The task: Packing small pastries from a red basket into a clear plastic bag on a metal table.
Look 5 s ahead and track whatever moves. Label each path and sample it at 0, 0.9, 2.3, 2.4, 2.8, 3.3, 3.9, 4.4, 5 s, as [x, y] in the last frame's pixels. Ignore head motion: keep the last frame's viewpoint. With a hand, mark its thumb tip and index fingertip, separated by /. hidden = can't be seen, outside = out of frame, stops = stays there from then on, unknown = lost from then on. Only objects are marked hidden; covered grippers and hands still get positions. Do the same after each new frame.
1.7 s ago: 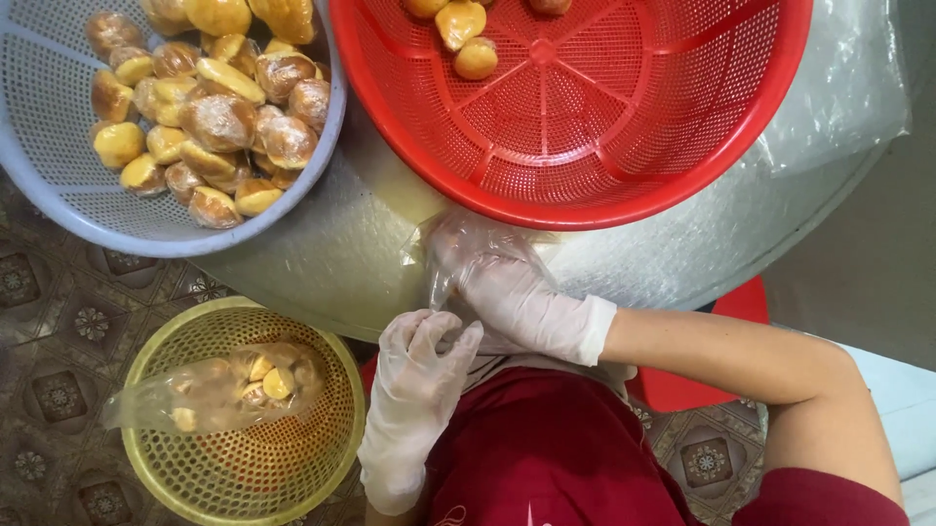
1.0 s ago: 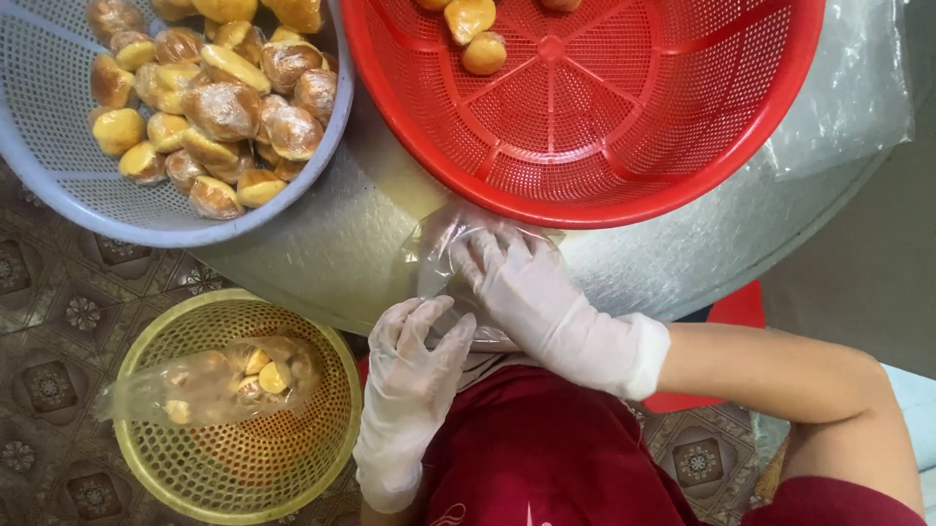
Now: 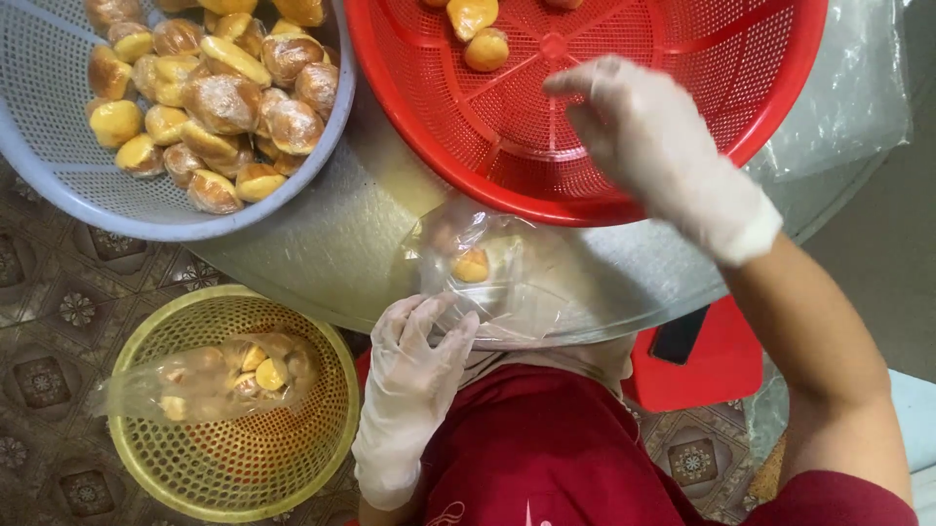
clear plastic bag: [480, 275] [484, 273] [472, 261] [473, 261] [468, 261] [464, 260] [462, 262] [497, 264] [497, 264]
small golden pastry: [486, 50] [483, 52] [498, 297] [496, 289] [493, 286] [490, 285] [492, 283] [503, 283] [503, 283]
small browned pastry: [563, 3] [563, 3] hidden hidden hidden hidden hidden hidden outside
left hand: [458, 328]/[472, 309] [456, 331]/[470, 312] [463, 328]/[469, 308] [462, 327]/[470, 308] [467, 329]/[475, 312] [464, 329]/[474, 308] [467, 324]/[475, 304] [481, 333]/[514, 320] [484, 267]/[501, 248]
right hand: [570, 104]/[548, 87] [479, 45]/[487, 47] [510, 312]/[476, 287] [519, 300]/[488, 281] [520, 315]/[509, 282] [488, 292]/[483, 291] [549, 302]/[515, 263] [615, 25]/[651, 33] [558, 6]/[543, 0]

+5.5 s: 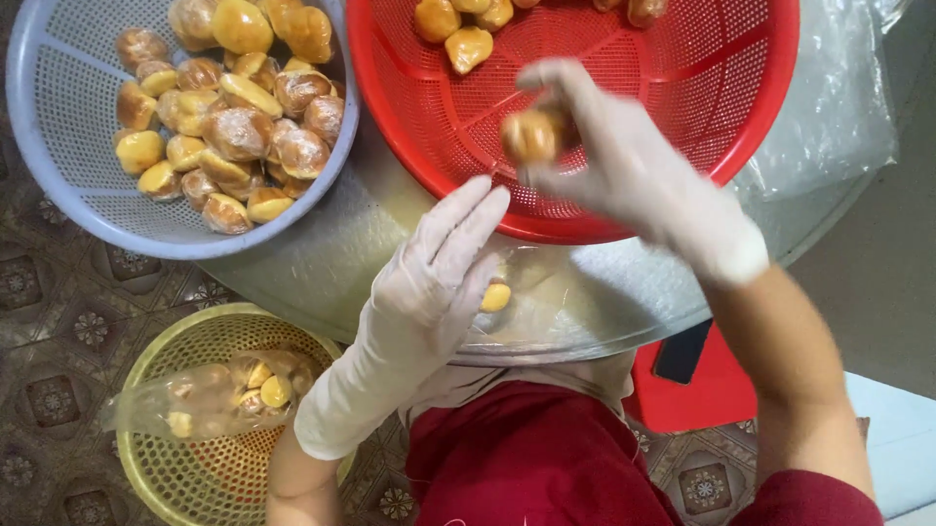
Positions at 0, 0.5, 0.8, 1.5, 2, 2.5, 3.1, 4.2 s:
clear plastic bag: [512, 297] [512, 297] [512, 297] [480, 284] [486, 286] [485, 288] [482, 289] [481, 278]
small browned pastry: [532, 136] [537, 284] [504, 323] hidden hidden [505, 261] [513, 267] [519, 267]
left hand: [485, 256]/[500, 196] [537, 306]/[552, 249] [480, 324]/[528, 305] [516, 267]/[522, 268] [503, 269]/[505, 277] [500, 288]/[496, 286] [503, 296]/[499, 283] [501, 254]/[512, 257]
right hand: [526, 177]/[519, 88] [569, 306]/[586, 257] [593, 331]/[572, 300] [533, 318]/[528, 283] [538, 323]/[529, 279] [539, 316]/[520, 266] [537, 313]/[522, 262] unknown

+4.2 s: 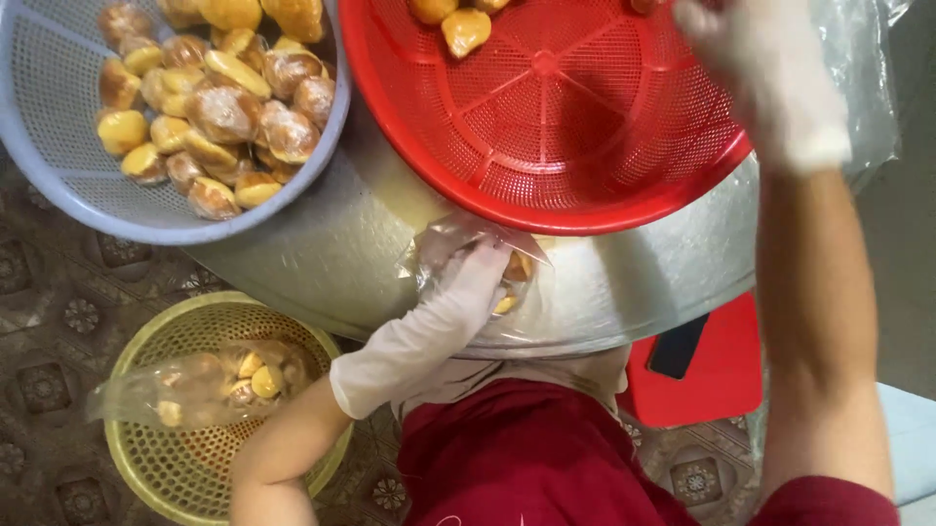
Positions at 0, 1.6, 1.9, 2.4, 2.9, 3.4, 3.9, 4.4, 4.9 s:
clear plastic bag: [480, 278] [474, 273] [466, 267] [463, 268] [463, 265] [467, 265] [469, 264] [471, 263] [484, 280]
small browned pastry: [645, 4] [499, 292] [487, 270] [498, 272] [508, 274] hidden hidden hidden [520, 265]
left hand: [500, 252]/[511, 255] [460, 293]/[484, 277] [502, 340]/[497, 307] [502, 322]/[499, 292] [517, 312]/[494, 260] [484, 307]/[479, 263] [479, 284]/[476, 247] [488, 291]/[488, 249] [486, 289]/[485, 254]

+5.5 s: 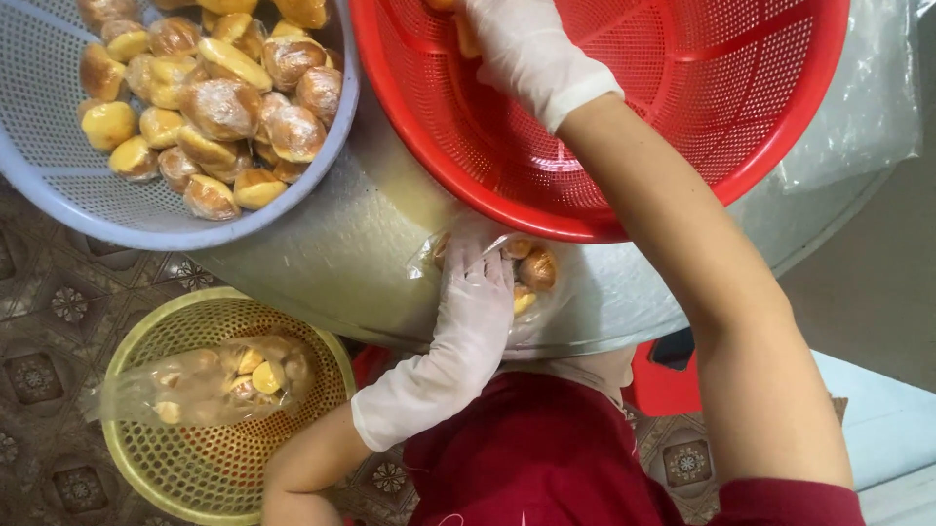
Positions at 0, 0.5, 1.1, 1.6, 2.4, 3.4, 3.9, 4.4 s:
squarish yellow pastry: [468, 35] [533, 187] [487, 278] hidden hidden [471, 267] [467, 266] hidden
left hand: [494, 295]/[501, 250] [479, 303]/[472, 274] [475, 249]/[468, 248] [459, 271]/[457, 221] [453, 273]/[456, 227] [457, 281]/[452, 212] [465, 284]/[451, 213] [463, 269]/[468, 214]
right hand: [452, 37]/[477, 26] [524, 215]/[506, 163] [519, 266]/[499, 252] [509, 250]/[494, 247] [482, 257]/[478, 256] [478, 254]/[458, 232] [494, 256]/[470, 236] [499, 250]/[476, 235]

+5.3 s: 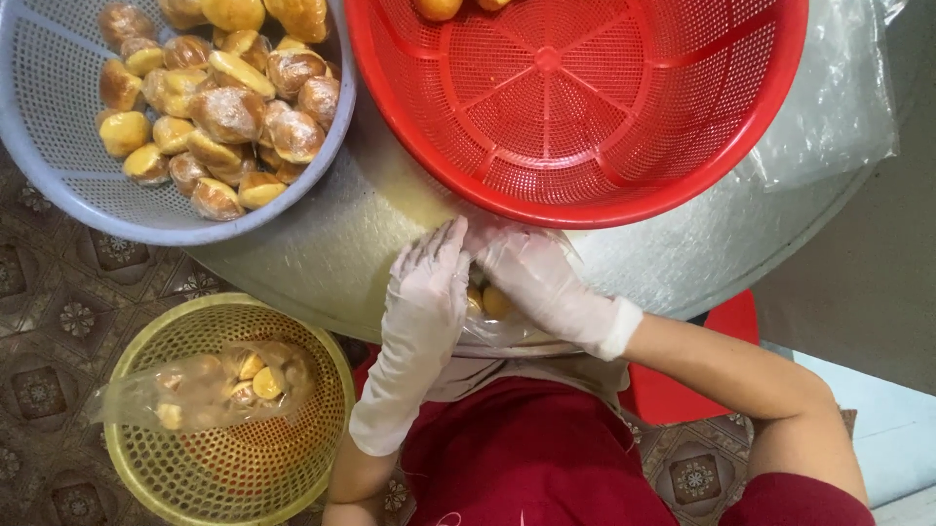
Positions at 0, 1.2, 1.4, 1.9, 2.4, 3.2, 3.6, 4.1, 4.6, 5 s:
round yellow pastry: [493, 3] [493, 3] [493, 3] [493, 3] outside [530, 329] [497, 292] [494, 298] [486, 295] [487, 292]
left hand: [465, 259]/[463, 220] [487, 292]/[489, 292] [519, 274]/[486, 260] [481, 312]/[498, 299] [520, 337]/[517, 312] [554, 360]/[513, 313] [541, 360]/[510, 321] [525, 353]/[502, 335] [530, 347]/[488, 344] [533, 351]/[491, 351]
right hand: [490, 247]/[481, 249] [572, 330]/[567, 330] [567, 332]/[569, 329] [550, 96]/[541, 61] outside [530, 355]/[510, 312] [500, 308]/[483, 270] [515, 292]/[501, 264] [500, 300]/[479, 258] [513, 261]/[497, 251]

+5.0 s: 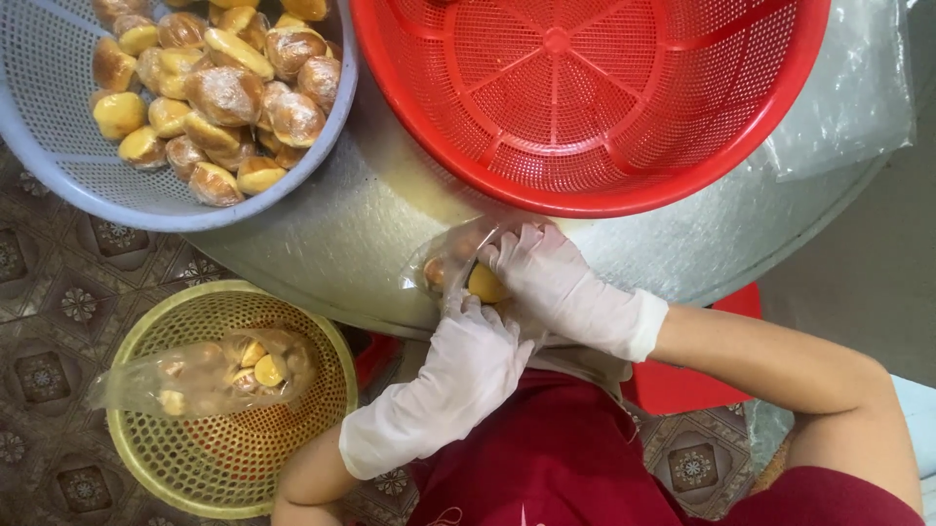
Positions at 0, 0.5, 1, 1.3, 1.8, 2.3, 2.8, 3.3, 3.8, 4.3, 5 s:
clear plastic bag: [471, 272] [479, 274] [497, 284] [501, 284] [520, 281] [520, 286] [498, 295] [497, 288] [494, 279] [493, 288] [495, 291]
left hand: [532, 342]/[490, 341] [525, 341]/[507, 318] [502, 317]/[513, 302] [475, 292]/[481, 278] [450, 279]/[485, 239] [469, 302]/[477, 256] [506, 368]/[545, 343] [535, 294]/[508, 281] [522, 272]/[524, 274] [528, 280]/[526, 286] [517, 283]/[519, 272]
right hand: [513, 250]/[497, 240] [526, 264]/[531, 266] [559, 268]/[556, 270] [578, 326]/[578, 292] [605, 281]/[594, 269] [589, 301]/[587, 264] [571, 298]/[568, 256] [572, 307]/[562, 264] [562, 313]/[550, 269] [564, 315]/[556, 271] [563, 323]/[554, 277]

